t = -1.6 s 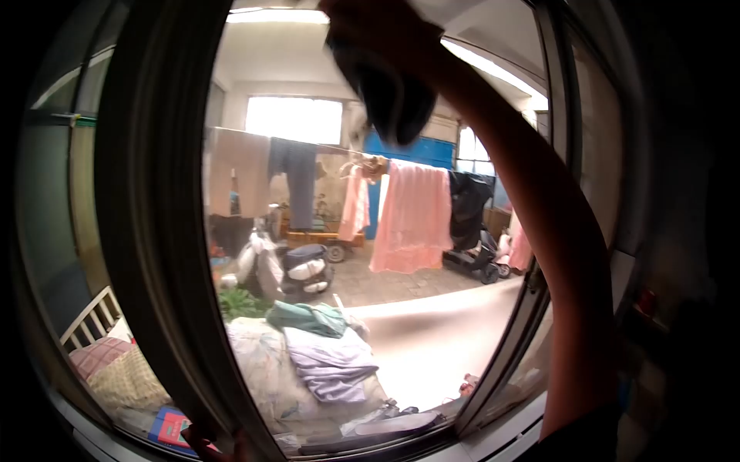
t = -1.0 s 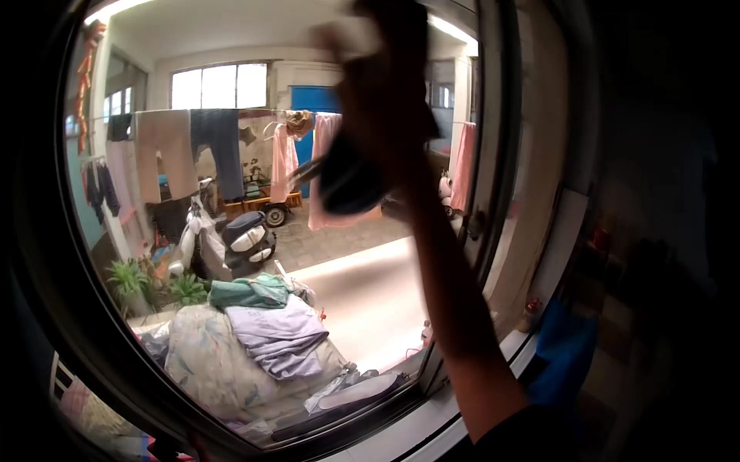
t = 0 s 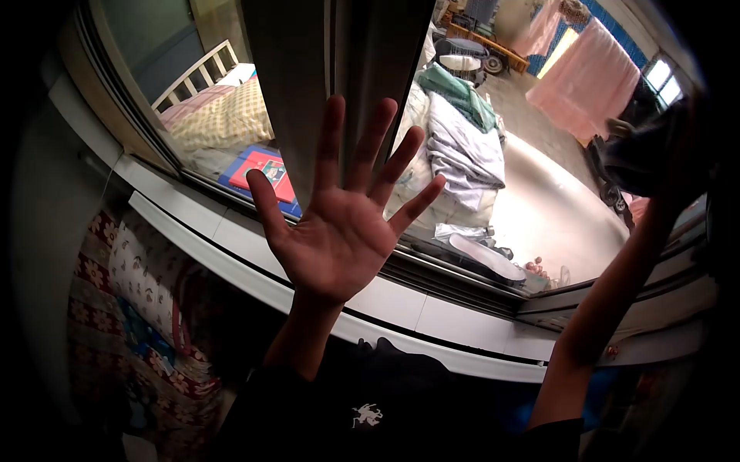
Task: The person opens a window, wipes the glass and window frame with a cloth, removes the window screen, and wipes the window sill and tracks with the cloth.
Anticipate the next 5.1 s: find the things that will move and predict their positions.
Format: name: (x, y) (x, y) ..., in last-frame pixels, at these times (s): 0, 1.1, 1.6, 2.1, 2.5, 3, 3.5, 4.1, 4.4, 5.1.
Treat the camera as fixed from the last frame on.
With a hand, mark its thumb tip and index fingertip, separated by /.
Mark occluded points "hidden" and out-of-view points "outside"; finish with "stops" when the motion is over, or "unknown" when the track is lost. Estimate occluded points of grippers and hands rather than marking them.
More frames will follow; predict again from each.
blue cleaning cloth: (647, 156) (416, 229) (410, 264) (465, 307) (501, 337) (488, 350) (453, 331) (486, 334) (507, 311) (475, 303)
left hand: (257, 166)/(337, 100) (349, 264)/(361, 254) (384, 292)/(393, 284) (469, 315)/(473, 299) (506, 335)/(508, 329) (500, 308)/(500, 311) (452, 296)/(458, 283) (472, 339)/(478, 327) (498, 325)/(502, 314) (459, 305)/(464, 293)

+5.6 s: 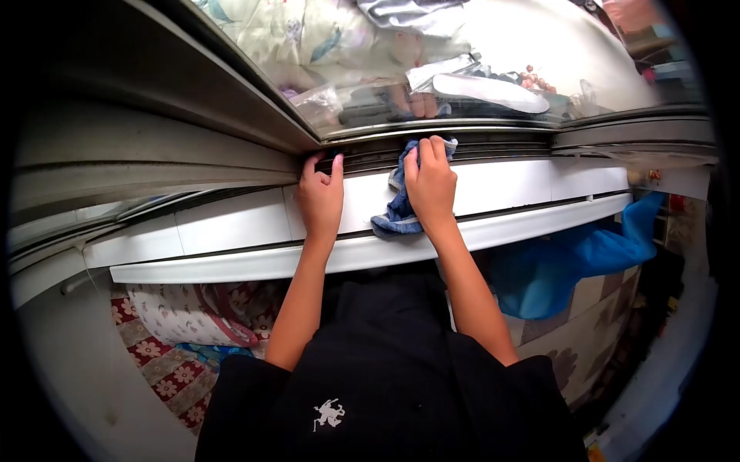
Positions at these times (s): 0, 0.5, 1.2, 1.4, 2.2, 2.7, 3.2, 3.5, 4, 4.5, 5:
blue cleaning cloth: (405, 194) (374, 200) (482, 187) (426, 197) (472, 188) (486, 187) (518, 194) (517, 214) (520, 197) (499, 198) (590, 193)
small blue piece: (325, 165) (328, 180) (217, 206) (217, 208) (225, 202) stops
left hand: (338, 161)/(325, 161) (328, 187)/(318, 183) (223, 210)/(214, 207) (221, 212)/(213, 209) (230, 217)/(214, 223) (300, 211)/(286, 211) (416, 235)/(419, 214) (478, 237)/(485, 226) (443, 191)/(458, 177) (458, 166)/(478, 163) (648, 84)/(646, 87)
right hand: (415, 151)/(420, 148) (374, 160)/(379, 153) (493, 145)/(494, 141) (428, 150)/(430, 149) (487, 143)/(489, 142) (499, 148)/(498, 144) (543, 189)/(533, 170) (542, 211)/(522, 188) (565, 226)/(569, 209) (540, 217)/(535, 194) (592, 201)/(609, 198)

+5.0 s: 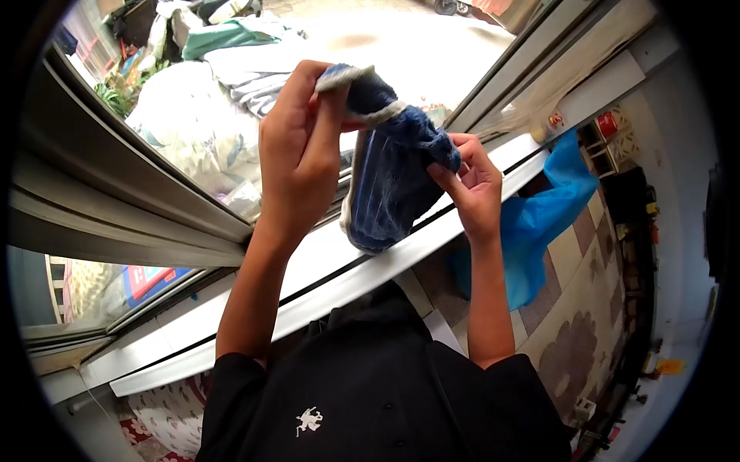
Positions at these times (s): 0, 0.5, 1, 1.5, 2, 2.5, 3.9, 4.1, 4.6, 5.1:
blue cleaning cloth: (391, 162) (385, 148) (379, 182) (370, 256) (358, 257) (365, 242) (316, 257) (397, 217) (385, 236) (385, 137)
left hand: (342, 84)/(357, 81) (312, 24)/(322, 29) (243, 114)/(251, 105) (288, 264)/(291, 264) (337, 310)/(338, 287) (332, 270)/(325, 241) (194, 301)/(180, 301) (191, 301)/(183, 299) (271, 247)/(273, 227) (265, 280)/(267, 267)
right hand: (428, 167)/(442, 157) (435, 188)/(448, 171) (501, 221)/(496, 202) (436, 277)/(436, 263) (412, 276)/(424, 257) (398, 255)/(409, 229) (327, 267)/(316, 244) (405, 225)/(403, 206) (382, 244)/(389, 225) (373, 137)/(410, 144)

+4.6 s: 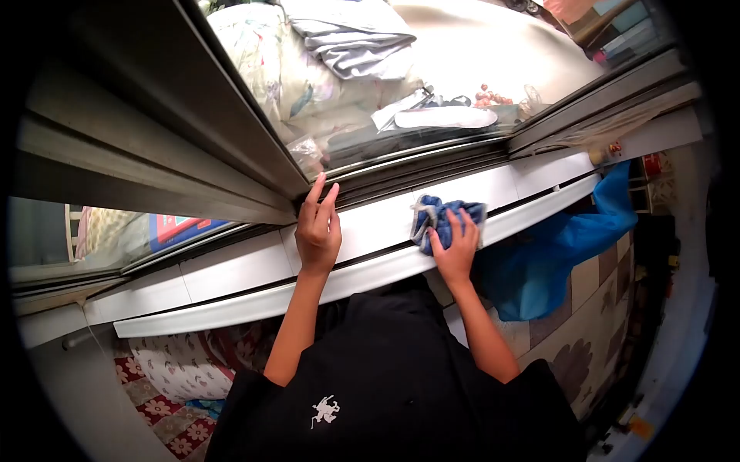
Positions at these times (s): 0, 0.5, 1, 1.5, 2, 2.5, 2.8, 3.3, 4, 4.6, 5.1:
blue cleaning cloth: (445, 223) (475, 126) (461, 117) (495, 289) (491, 294) (487, 310) (510, 289) (625, 154) (614, 126) (622, 115) (666, 94)
sliding window panel: (607, 113) (607, 113) (607, 113) (607, 113) (628, 90) (393, 15) (338, 27) (641, 112) stops
left hand: (331, 213)/(339, 192) (316, 246)/(321, 233) (347, 247)/(358, 236) (477, 239)/(489, 234) (551, 150)/(568, 141) (382, 205)/(362, 187) (338, 237)/(304, 212) (546, 222)/(545, 217) (575, 199)/(571, 194) (574, 198)/(571, 190) (556, 201)/(553, 195)
right hand: (440, 231)/(452, 213) (469, 123)/(494, 138) (450, 121)/(469, 120) (506, 286)/(499, 284) (502, 285)/(496, 286) (497, 300)/(489, 304) (519, 279)/(513, 281) (627, 160)/(626, 155) (619, 125)/(610, 123) (625, 117)/(618, 111) (665, 99)/(663, 93)

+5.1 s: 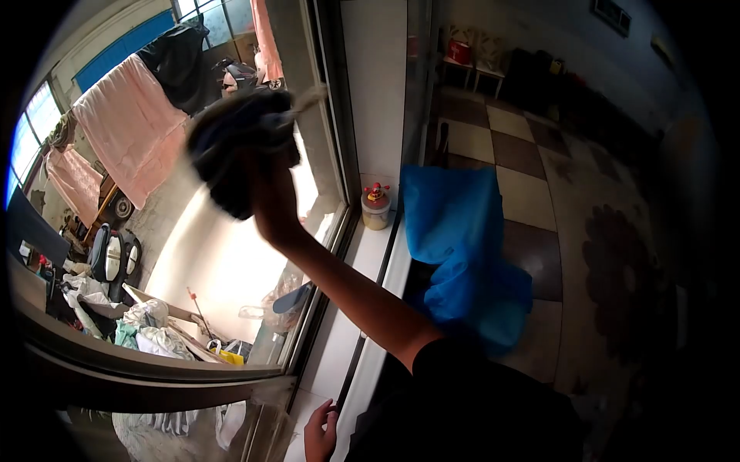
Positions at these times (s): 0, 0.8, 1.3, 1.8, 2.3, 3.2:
blue cleaning cloth: (240, 144) (262, 356) (313, 376) (469, 353) (513, 309) (575, 354)
left hand: (333, 415)/(332, 403) (356, 400)/(355, 387) (361, 411)/(363, 401) (404, 363)/(405, 357) (514, 314)/(510, 313) (582, 343)/(573, 350)
right hand: (241, 168)/(244, 147) (268, 385)/(246, 375) (303, 352)/(300, 363) (471, 330)/(461, 336) (521, 311)/(512, 313) (585, 357)/(589, 355)

